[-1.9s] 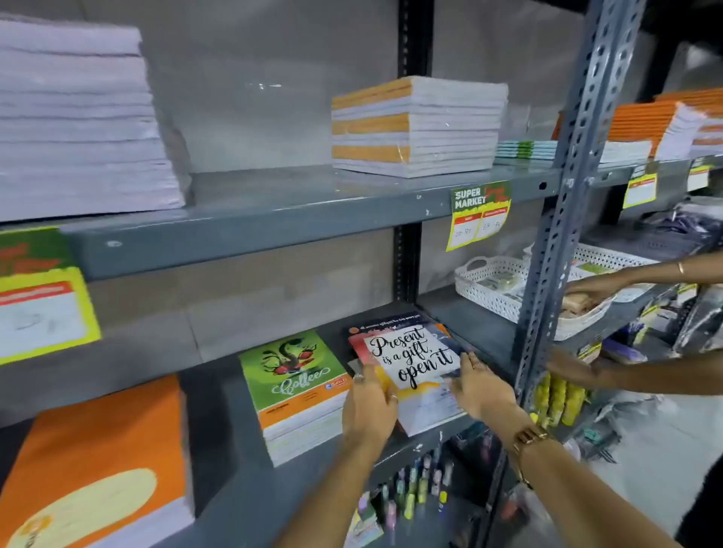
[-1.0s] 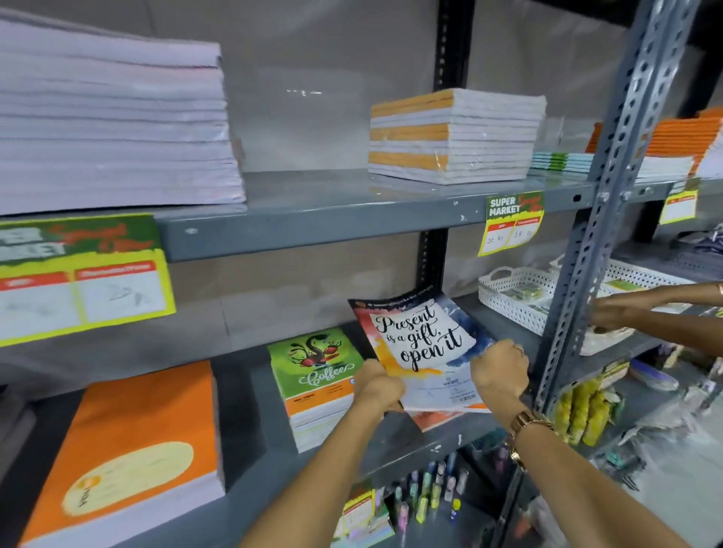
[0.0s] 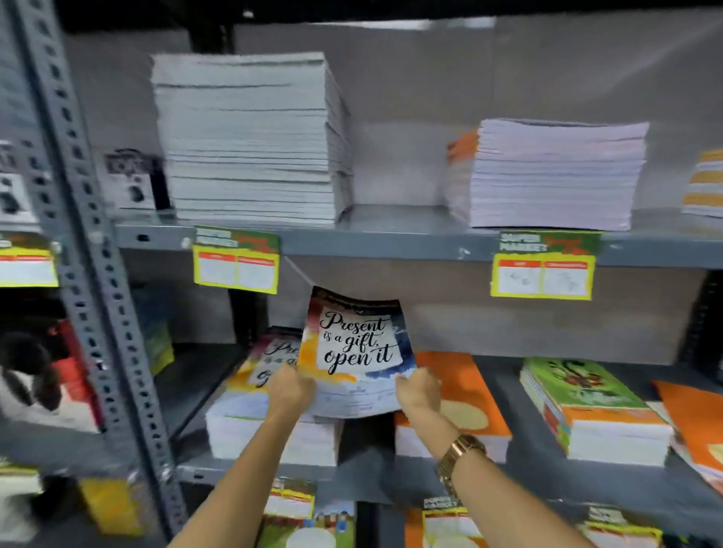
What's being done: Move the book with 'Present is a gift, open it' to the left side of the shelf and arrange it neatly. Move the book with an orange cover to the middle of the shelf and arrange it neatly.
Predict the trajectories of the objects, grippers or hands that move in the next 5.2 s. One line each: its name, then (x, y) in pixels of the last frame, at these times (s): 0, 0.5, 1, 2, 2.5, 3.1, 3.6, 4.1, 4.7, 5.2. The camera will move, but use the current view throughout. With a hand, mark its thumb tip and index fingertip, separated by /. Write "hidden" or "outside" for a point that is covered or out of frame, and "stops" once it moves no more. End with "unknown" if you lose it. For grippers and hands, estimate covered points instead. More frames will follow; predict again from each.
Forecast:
'Present is a gift, open it' book: (356, 350) (295, 371) (302, 370) hidden hidden hidden hidden (293, 372) stops
orange notebook: (698, 420) (698, 420) (698, 420) (698, 420) outside outside (679, 371) (506, 366) (442, 384) (435, 386)
left hand: (296, 385)/(300, 385) (221, 393)/(228, 392) (276, 377)/(273, 362) (653, 403)/(655, 391) outside/(701, 447) (721, 444)/(720, 447) (629, 395)/(639, 397) (471, 393)/(473, 393) (409, 408)/(409, 412) (517, 397)/(523, 394)
right hand: (401, 376)/(411, 380) (329, 408)/(333, 399) (356, 392)/(363, 373) outside outside outside outside (556, 405)/(559, 399) (498, 417)/(489, 409) (606, 407)/(603, 386)

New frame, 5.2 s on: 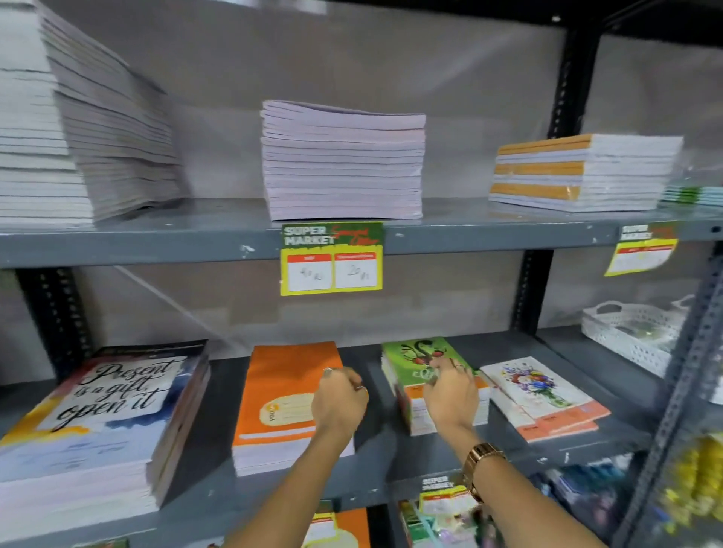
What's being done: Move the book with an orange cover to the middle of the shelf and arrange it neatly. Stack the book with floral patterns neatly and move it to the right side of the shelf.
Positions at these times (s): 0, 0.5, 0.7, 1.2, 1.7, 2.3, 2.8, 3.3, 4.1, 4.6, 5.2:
floral notebook: (542, 391) (540, 383) (539, 387) (541, 381) (539, 341) (431, 361) (432, 365) (432, 365) (432, 365) (432, 365) hidden
floral notebook: (522, 421) (522, 421) (522, 421) (522, 421) (522, 421) (522, 421) (543, 398) (528, 397) (530, 348) (443, 336) (428, 358)
left hand: (353, 389)/(361, 384) (499, 402)/(517, 408) (519, 415)/(533, 419) (546, 447)/(517, 408) (517, 459)/(507, 423) (449, 467)/(447, 435) (472, 462)/(466, 430) (514, 453)/(504, 420) (485, 458)/(485, 428) (447, 465)/(444, 433) (428, 431)/(422, 424)
right hand: (434, 382)/(433, 363) (566, 399)/(574, 394) (573, 404)/(594, 411) (575, 404)/(592, 403) (603, 346)/(603, 352) (476, 371)/(477, 377) (504, 366)/(513, 366) (545, 420)/(582, 395) (550, 352)/(560, 339) (482, 335)/(487, 338) (466, 360)/(475, 360)

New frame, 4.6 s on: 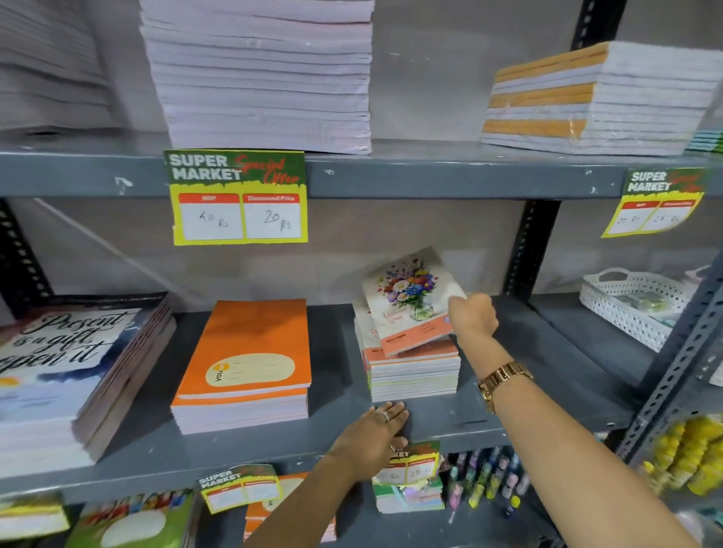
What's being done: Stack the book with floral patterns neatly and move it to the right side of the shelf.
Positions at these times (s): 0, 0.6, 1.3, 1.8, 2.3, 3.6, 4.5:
floral notebook: (413, 299) (398, 322) (402, 324) (398, 327) (401, 326) stops
left hand: (404, 434)/(407, 401) (385, 400)/(382, 391) (356, 331)/(347, 318) (357, 318)/(350, 308) (358, 317)/(355, 305) (362, 319)/(353, 305) (360, 353)/(351, 324)
right hand: (458, 301)/(464, 304) (439, 327)/(450, 327) (461, 324)/(456, 335) (445, 311)/(436, 324) (432, 317)/(425, 311) (432, 319)/(427, 315) (406, 353)/(402, 330)

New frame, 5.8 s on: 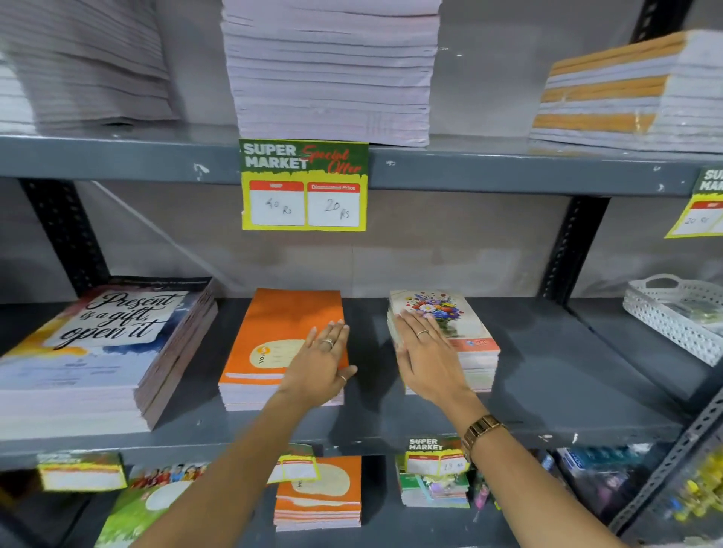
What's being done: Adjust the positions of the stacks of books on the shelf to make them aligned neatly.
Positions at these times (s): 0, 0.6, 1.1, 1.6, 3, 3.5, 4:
'Present is a gift, open it' book: (111, 330) (111, 330) (111, 330) (111, 330) (178, 327) (183, 326) (184, 326)
orange notebook: (288, 331) (293, 329) (289, 333) (290, 331) (264, 339) stops
left hand: (357, 360)/(347, 320) (272, 377)/(267, 342) (267, 374)/(261, 343) (265, 379)/(260, 345) (37, 389)/(41, 352) (39, 388)/(45, 358) (35, 392)/(41, 366)
right hand: (397, 343)/(397, 310) (298, 380)/(309, 343) (304, 379)/(303, 347) (305, 378)/(300, 349) (87, 385)/(118, 345) stops

